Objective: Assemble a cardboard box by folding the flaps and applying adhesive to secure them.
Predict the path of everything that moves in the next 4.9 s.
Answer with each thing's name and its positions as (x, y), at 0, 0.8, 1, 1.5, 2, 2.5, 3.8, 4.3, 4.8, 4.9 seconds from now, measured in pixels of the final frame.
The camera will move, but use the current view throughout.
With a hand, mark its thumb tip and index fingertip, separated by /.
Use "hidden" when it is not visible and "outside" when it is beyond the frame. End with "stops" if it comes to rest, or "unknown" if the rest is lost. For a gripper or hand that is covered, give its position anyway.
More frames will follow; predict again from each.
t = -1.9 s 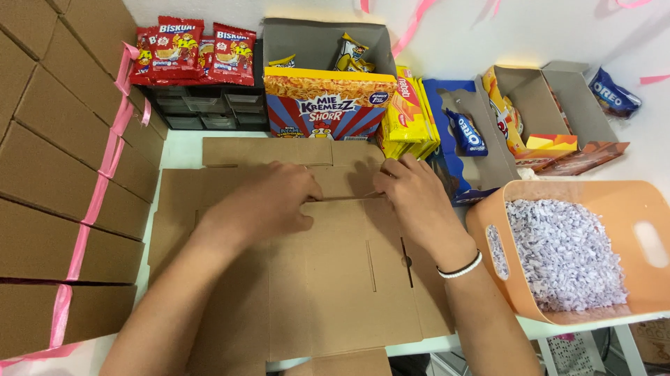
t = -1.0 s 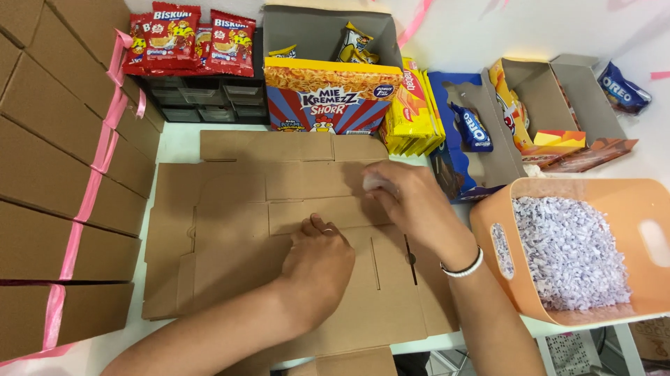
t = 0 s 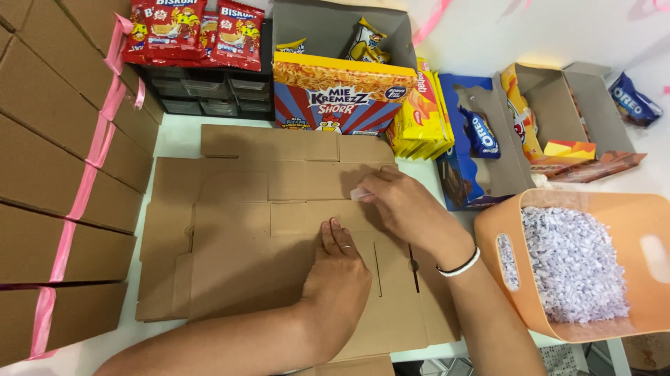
small roll of clear tape: (362, 193) (337, 195) (331, 197) (302, 197) (367, 195) (339, 196) (360, 214) (358, 195) (328, 197) (321, 198)
left hand: (345, 273)/(345, 232) (338, 283)/(345, 241) (335, 284)/(345, 242) (331, 280)/(336, 256) (333, 282)/(346, 231) (334, 285)/(345, 237) (337, 275)/(340, 235) (345, 269)/(348, 232) (343, 279)/(348, 233) (343, 273)/(347, 232)
right hand: (374, 196)/(365, 198) (348, 201)/(338, 206) (348, 202)/(334, 206) (316, 201)/(314, 206) (366, 198)/(367, 205) (346, 196)/(347, 209) (367, 222)/(360, 221) (361, 197)/(358, 203) (341, 198)/(336, 208) (334, 197)/(331, 208)

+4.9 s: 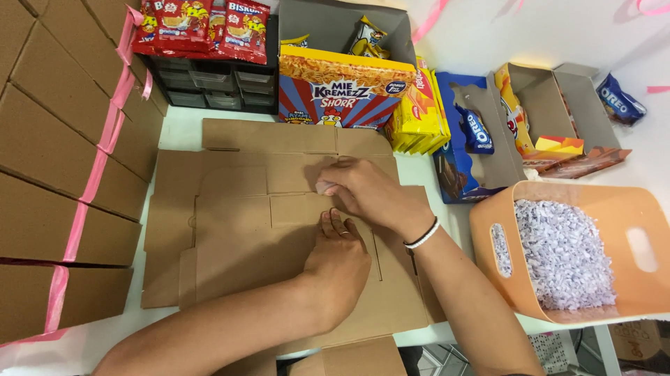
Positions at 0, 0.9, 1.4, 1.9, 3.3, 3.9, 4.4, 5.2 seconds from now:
small roll of clear tape: (326, 186) (357, 183) (331, 183) (310, 181) (329, 183) (343, 176) (336, 183) (408, 181)
left hand: (344, 262)/(348, 222) (338, 264)/(346, 222) (336, 270)/(347, 224) (334, 272)/(346, 223) (342, 258)/(341, 219) (337, 257)/(340, 221) (337, 264)/(341, 221) (325, 217)/(329, 203)
right hand: (337, 185)/(335, 195) (357, 187)/(353, 192) (342, 185)/(337, 194) (312, 189)/(310, 190) (332, 181)/(336, 193) (346, 180)/(343, 186) (344, 184)/(338, 193) (398, 184)/(405, 181)

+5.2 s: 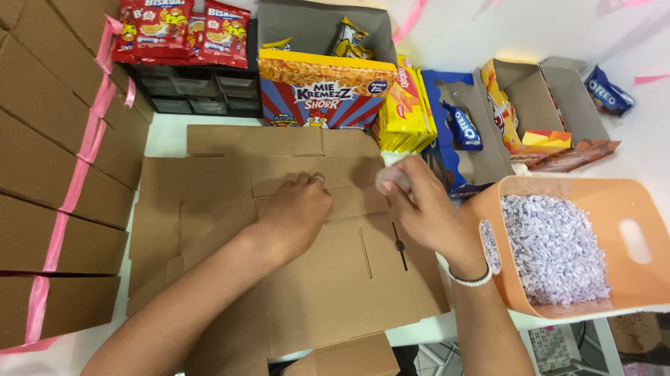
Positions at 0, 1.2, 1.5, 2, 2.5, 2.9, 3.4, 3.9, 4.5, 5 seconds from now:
small roll of clear tape: (392, 180) (382, 194) (378, 198) (358, 207) (354, 186) (365, 210) (357, 201) (351, 183) (359, 202) (374, 167)
left hand: (312, 218)/(316, 203) (335, 221)/(334, 202) (332, 220)/(337, 200) (330, 217)/(326, 210) (332, 215)/(325, 209) (329, 217)/(329, 207) (331, 221)/(326, 211) (330, 218)/(325, 212) (332, 219)/(326, 213) (334, 218)/(331, 206)
right hand: (381, 183)/(388, 179) (377, 195)/(377, 195) (370, 201)/(369, 197) (365, 207)/(358, 213) (367, 187)/(358, 192) (370, 212)/(365, 216) (364, 199)/(357, 209) (365, 186)/(355, 191) (364, 201)/(358, 210) (372, 170)/(369, 167)

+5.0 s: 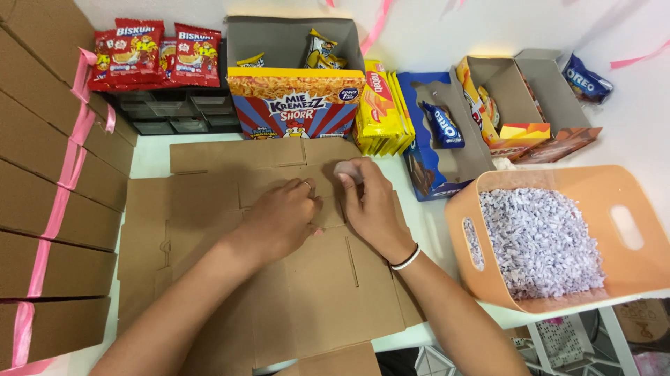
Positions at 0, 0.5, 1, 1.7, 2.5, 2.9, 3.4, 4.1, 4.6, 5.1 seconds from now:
small roll of clear tape: (348, 171) (370, 169) (340, 206) (311, 216) (288, 223) (278, 223) (276, 230) (288, 230) (283, 209) (280, 193)
left hand: (314, 225)/(311, 213) (339, 232)/(344, 170) (321, 245)/(332, 183) (273, 244)/(269, 190) (286, 235)/(298, 207) (282, 233)/(291, 223) (280, 236)/(281, 241) (286, 233)/(278, 244) (280, 217)/(271, 225) (272, 200)/(271, 206)
right hand: (345, 174)/(343, 172) (370, 171)/(370, 165) (335, 212)/(336, 206) (321, 222)/(315, 222) (298, 229)/(287, 221) (304, 230)/(297, 204) (309, 231)/(300, 230) (311, 237)/(304, 232) stops

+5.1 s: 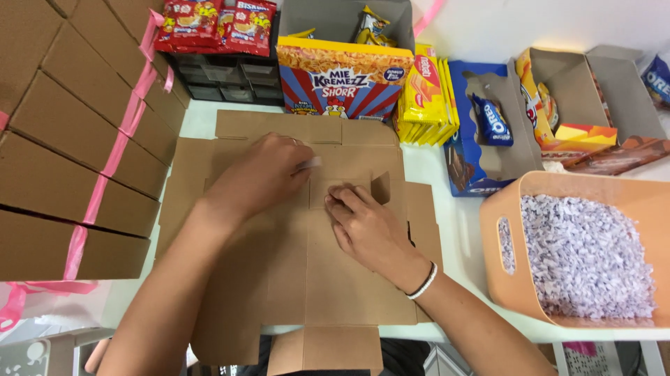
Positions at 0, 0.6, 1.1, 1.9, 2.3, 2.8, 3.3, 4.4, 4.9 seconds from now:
small roll of clear tape: (310, 163) (321, 192) (318, 173) (320, 192) (331, 192) (335, 190) (325, 174) (337, 170) (346, 163)
left hand: (302, 168)/(299, 174) (314, 194)/(304, 204) (311, 180)/(305, 188) (317, 197)/(311, 206) (331, 195)/(325, 206) (337, 193)/(334, 204) (321, 178)/(313, 190) (335, 173)/(323, 183) (345, 169)/(339, 175)
right hand: (335, 213)/(326, 205) (339, 207)/(330, 205) (333, 206)/(326, 204) (345, 211)/(336, 186) (352, 207)/(337, 179) (357, 201)/(342, 173) (353, 204)/(351, 170) (339, 217)/(336, 210) (342, 212)/(337, 201)

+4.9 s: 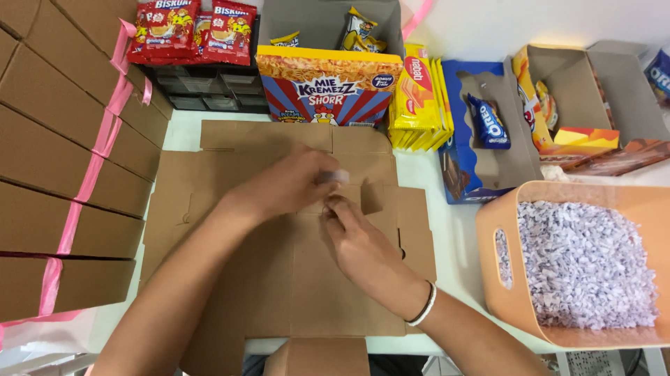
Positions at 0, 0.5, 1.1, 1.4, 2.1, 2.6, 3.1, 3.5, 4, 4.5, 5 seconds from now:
small roll of clear tape: (335, 176) (298, 176) (297, 178) (301, 184) (332, 179) (321, 176) (309, 192) (314, 186) (309, 189) (315, 208) (298, 195)
left hand: (334, 184)/(327, 190) (299, 185)/(298, 192) (300, 184)/(296, 192) (298, 191)/(295, 199) (331, 184)/(322, 192) (320, 185)/(317, 191) (311, 200)/(320, 190) (301, 214)/(306, 162) (299, 210)/(296, 183) (291, 221)/(293, 189) (285, 217)/(291, 158)
right hand: (333, 227)/(327, 215) (339, 226)/(333, 216) (338, 225)/(331, 216) (338, 226)/(332, 217) (334, 225)/(332, 220) (338, 226)/(332, 215) (316, 201)/(316, 187) (326, 185)/(308, 185) (314, 192)/(309, 198) (316, 210)/(316, 216) (305, 202)/(294, 199)

